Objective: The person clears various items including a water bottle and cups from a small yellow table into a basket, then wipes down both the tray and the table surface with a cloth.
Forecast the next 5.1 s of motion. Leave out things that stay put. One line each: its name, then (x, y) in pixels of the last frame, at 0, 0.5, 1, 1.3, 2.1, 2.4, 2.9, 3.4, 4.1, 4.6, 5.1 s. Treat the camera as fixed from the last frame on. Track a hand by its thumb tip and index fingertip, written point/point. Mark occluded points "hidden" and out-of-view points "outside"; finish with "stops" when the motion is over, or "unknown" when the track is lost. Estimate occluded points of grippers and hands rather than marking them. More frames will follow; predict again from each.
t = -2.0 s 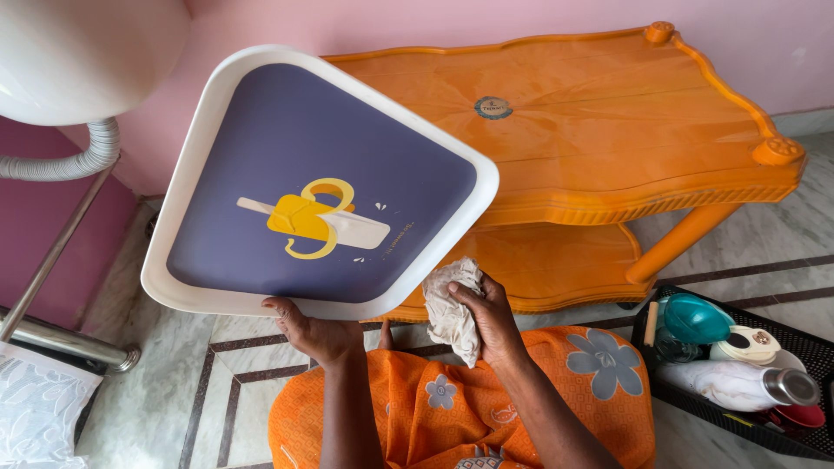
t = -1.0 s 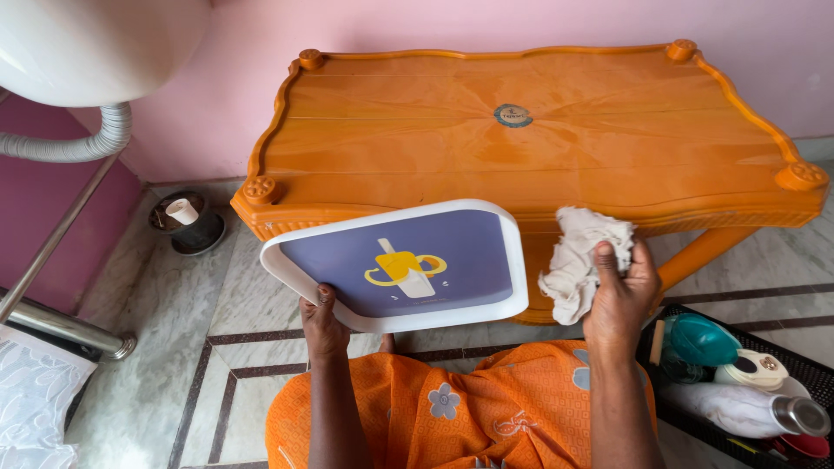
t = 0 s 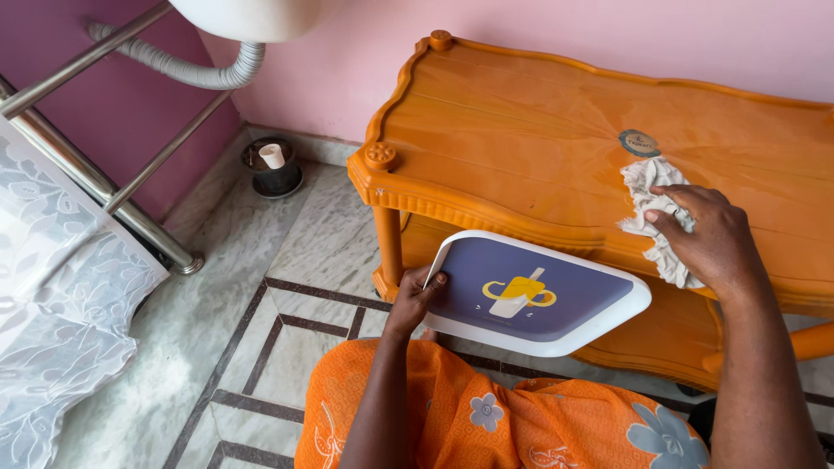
purple tray with white rim and banana print: (529, 293) (522, 289) (512, 289) (513, 290) (502, 292) (502, 291) (505, 296) (512, 301) stops
white cleaning cloth: (657, 212) (537, 182) (461, 140) (506, 111) (491, 66) (467, 66) (425, 85) (390, 129) (405, 139) (522, 208) (655, 241)
right hand: (645, 215)/(655, 193) (536, 209)/(520, 177) (461, 167)/(443, 138) (495, 125)/(497, 92) (474, 77)/(481, 53) (455, 81)/(456, 55) (422, 106)/(410, 74) (410, 162)/(384, 129) (430, 144)/(399, 119) (547, 206)/(524, 211) (671, 244)/(661, 244)

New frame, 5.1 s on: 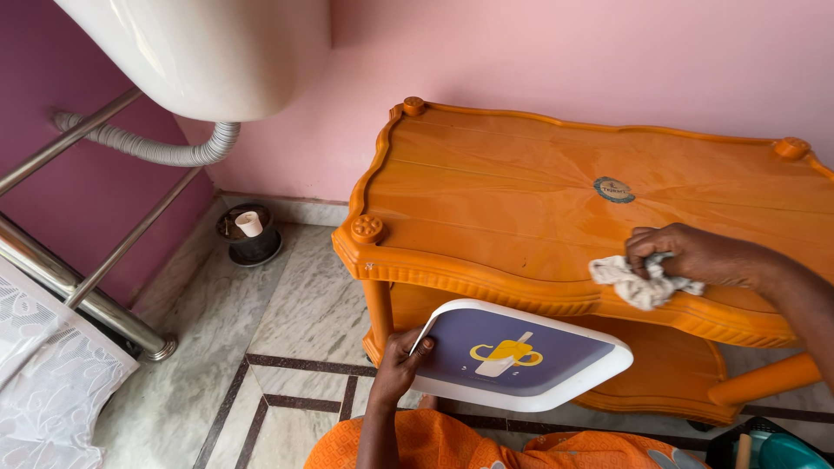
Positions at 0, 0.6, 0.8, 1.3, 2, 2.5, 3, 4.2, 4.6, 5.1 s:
purple tray with white rim and banana print: (513, 354) (515, 346) (512, 345) (514, 344) (510, 357) (510, 361) (514, 364) (510, 372) (531, 353) (528, 138)
white cleaning cloth: (639, 280) (463, 208) (451, 170) (532, 133) (703, 146) (784, 158) (805, 191) outside outside (692, 295)
left hand: (435, 339)/(442, 339) (433, 335)/(440, 337) (431, 335)/(439, 335) (431, 339)/(438, 339) (420, 348)/(428, 341) (418, 353)/(426, 346) (424, 350)/(430, 359) (415, 354)/(423, 365) (425, 345)/(432, 356) (431, 185)/(424, 156)
right hand: (654, 282)/(645, 283) (482, 238)/(458, 209) (457, 197)/(437, 170) (524, 149)/(520, 128) (685, 160)/(688, 141) (752, 173)/(770, 154) (766, 206)/(776, 185) (814, 272)/(808, 240) outside/(829, 280) (717, 292)/(705, 267)

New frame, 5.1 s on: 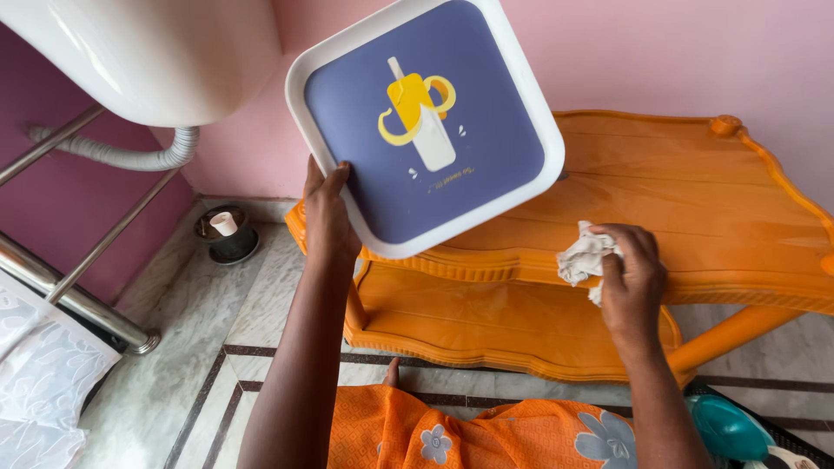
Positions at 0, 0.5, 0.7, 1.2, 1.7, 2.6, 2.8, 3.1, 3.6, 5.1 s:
purple tray with white rim and banana print: (422, 120) (434, 136) (437, 141) (436, 143) (423, 140) (384, 143) (384, 143) (384, 143) (402, 146) (420, 148)
white cleaning cloth: (586, 258) (518, 236) (512, 238) (485, 215) (471, 221) (472, 236) (471, 235) (466, 240) (496, 200) (442, 233)
left hand: (344, 168)/(340, 142) (363, 115)/(375, 122) (369, 117)/(371, 130) (362, 129)/(360, 129) (375, 124)/(361, 126) (385, 236)/(369, 239) (381, 238)/(368, 240) (370, 225)/(359, 218) (360, 198)/(357, 194) (369, 202)/(362, 194)
right hand: (607, 254)/(594, 231) (460, 252)/(472, 238) (458, 255)/(471, 240) (439, 223)/(443, 212) (427, 231)/(433, 225) (419, 256)/(437, 244) (416, 260)/(434, 245) (422, 258)/(435, 248) (464, 212)/(461, 190) (430, 259)/(428, 244)

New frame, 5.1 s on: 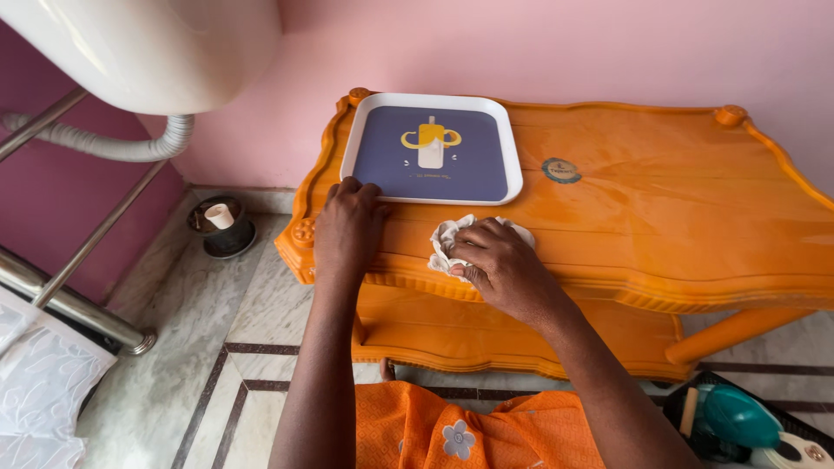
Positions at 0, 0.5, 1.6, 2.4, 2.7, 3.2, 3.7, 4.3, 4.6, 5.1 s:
white cleaning cloth: (467, 244) (576, 255) (620, 274) outside (819, 313) (760, 314) outside (716, 283) (662, 293) (505, 280)
right hand: (455, 271)/(452, 255) (574, 281)/(573, 259) (616, 296)/(609, 285) outside (800, 322)/(813, 308) (746, 324)/(760, 304) outside (690, 289)/(699, 272) (605, 296)/(620, 273) (471, 315)/(482, 282)

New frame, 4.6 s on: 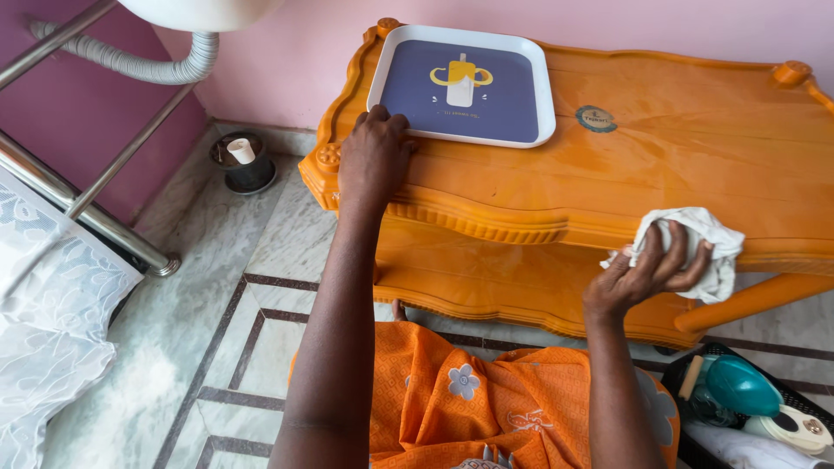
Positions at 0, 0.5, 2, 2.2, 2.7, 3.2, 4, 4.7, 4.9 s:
white cleaning cloth: (691, 248) (525, 227) (390, 208) (387, 208) (476, 214) (614, 231) outside (642, 286) (597, 263)
left hand: (411, 145)/(403, 132) (411, 145)/(402, 132) (420, 150)/(406, 136) (422, 158)/(403, 137) (419, 158)/(402, 139) (418, 161)/(408, 134) (422, 160)/(407, 129) (415, 155)/(404, 151) (415, 180)/(410, 169)
right hand: (628, 248)/(647, 227) (487, 260)/(501, 228) (367, 241)/(360, 209) (357, 238)/(350, 209) (466, 237)/(447, 220) (586, 247)/(595, 225) (815, 281)/outside (663, 280)/(663, 264) (610, 254)/(605, 239)

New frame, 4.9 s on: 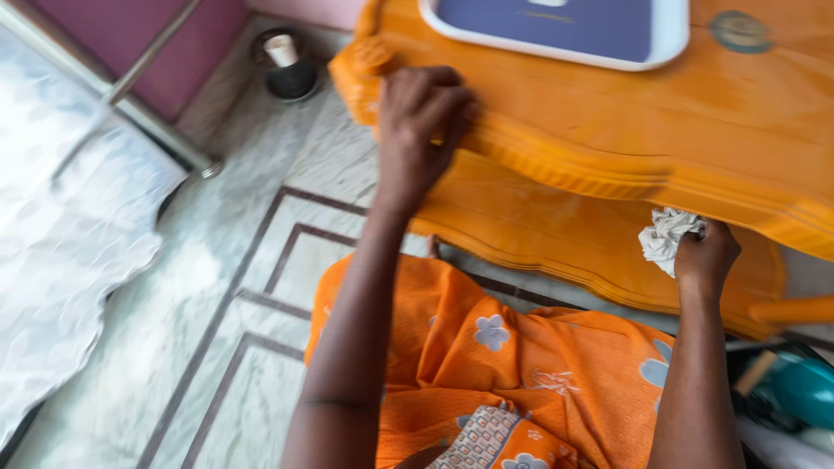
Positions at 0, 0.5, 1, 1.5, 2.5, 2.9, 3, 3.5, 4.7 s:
white cleaning cloth: (669, 238) (512, 231) (482, 212) (458, 200) (453, 194) (449, 180) (450, 174) (458, 157) hidden
left hand: (470, 109)/(465, 93) (452, 160)/(455, 114) (448, 242)/(448, 217) (454, 239)/(444, 216) (442, 260)/(438, 222) (454, 244)/(440, 218) (454, 241)/(444, 222) (450, 229)/(448, 227) (452, 228)/(442, 217)
right hand: (688, 230)/(687, 211) (524, 250)/(518, 221) (483, 243)/(468, 221) (455, 228)/(444, 210) (458, 222)/(443, 208) (450, 208)/(434, 194) (445, 205)/(432, 189) (436, 170)/(435, 150) (509, 118)/(512, 93)

